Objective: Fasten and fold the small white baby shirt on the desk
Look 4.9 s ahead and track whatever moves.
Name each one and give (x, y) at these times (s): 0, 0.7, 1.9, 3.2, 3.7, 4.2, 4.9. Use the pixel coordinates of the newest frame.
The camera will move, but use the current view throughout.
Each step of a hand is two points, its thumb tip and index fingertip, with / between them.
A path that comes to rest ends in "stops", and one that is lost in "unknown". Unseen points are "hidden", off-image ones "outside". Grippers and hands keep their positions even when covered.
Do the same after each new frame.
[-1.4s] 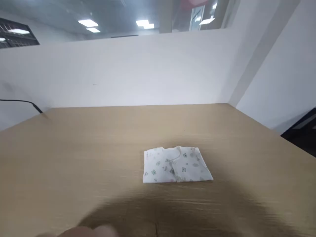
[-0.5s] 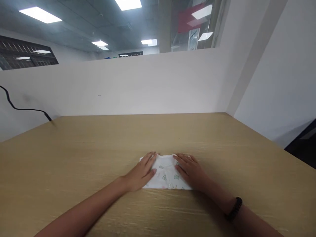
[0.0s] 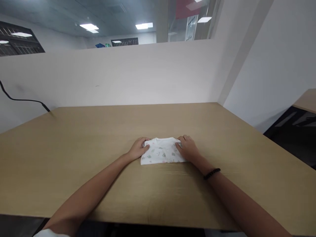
white patterned baby shirt: (162, 151) (157, 158) outside outside outside outside outside
left hand: (148, 146)/(150, 142) (143, 149)/(144, 148) outside outside outside outside outside
right hand: (177, 144)/(177, 142) (176, 153)/(174, 153) outside outside outside outside outside

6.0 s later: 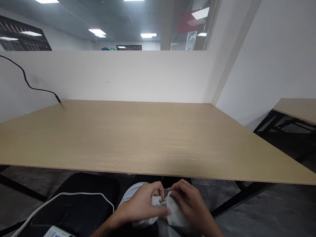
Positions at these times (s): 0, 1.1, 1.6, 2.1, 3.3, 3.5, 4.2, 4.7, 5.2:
white patterned baby shirt: (169, 216) (169, 217) (171, 212) (164, 208) (161, 149) (162, 144) stops
left hand: (169, 215)/(165, 202) (170, 208)/(169, 207) (153, 223)/(161, 190) (148, 200)/(146, 201) (141, 132)/(134, 133) (137, 129)/(130, 130) (153, 135)/(155, 135) (158, 134)/(158, 134) (158, 134)/(160, 134)
right hand: (174, 191)/(171, 193) (169, 204)/(171, 205) (183, 192)/(175, 197) unknown

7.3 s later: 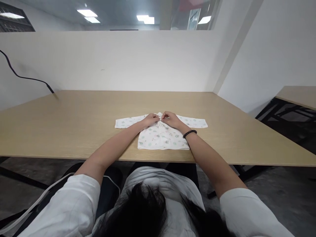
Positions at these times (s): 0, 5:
left hand: (160, 120)/(160, 120) (145, 133)/(152, 128)

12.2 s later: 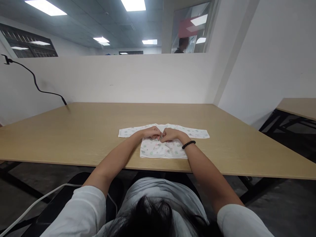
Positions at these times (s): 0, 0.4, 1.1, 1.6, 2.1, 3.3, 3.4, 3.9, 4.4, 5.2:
white patterned baby shirt: (164, 143) (165, 143) (164, 144) (164, 144) (164, 144) (164, 142) (164, 142) (163, 140) (164, 138) (160, 117)
left hand: (163, 136)/(157, 140) (165, 144)/(163, 143) (164, 146)/(160, 143) (164, 145)/(160, 143) (165, 143)/(161, 143) (166, 141)/(165, 130) (165, 141)/(164, 128) (155, 127)/(153, 124) (145, 129)/(141, 127) (135, 116)/(139, 115)
right hand: (162, 143)/(168, 140) (168, 142)/(171, 140) (165, 143)/(167, 144) (165, 145)/(165, 143) (165, 145)/(164, 143) (170, 149)/(170, 144) (169, 145)/(169, 141) (172, 127)/(175, 125) (179, 126)/(180, 125) (186, 117)/(183, 110)

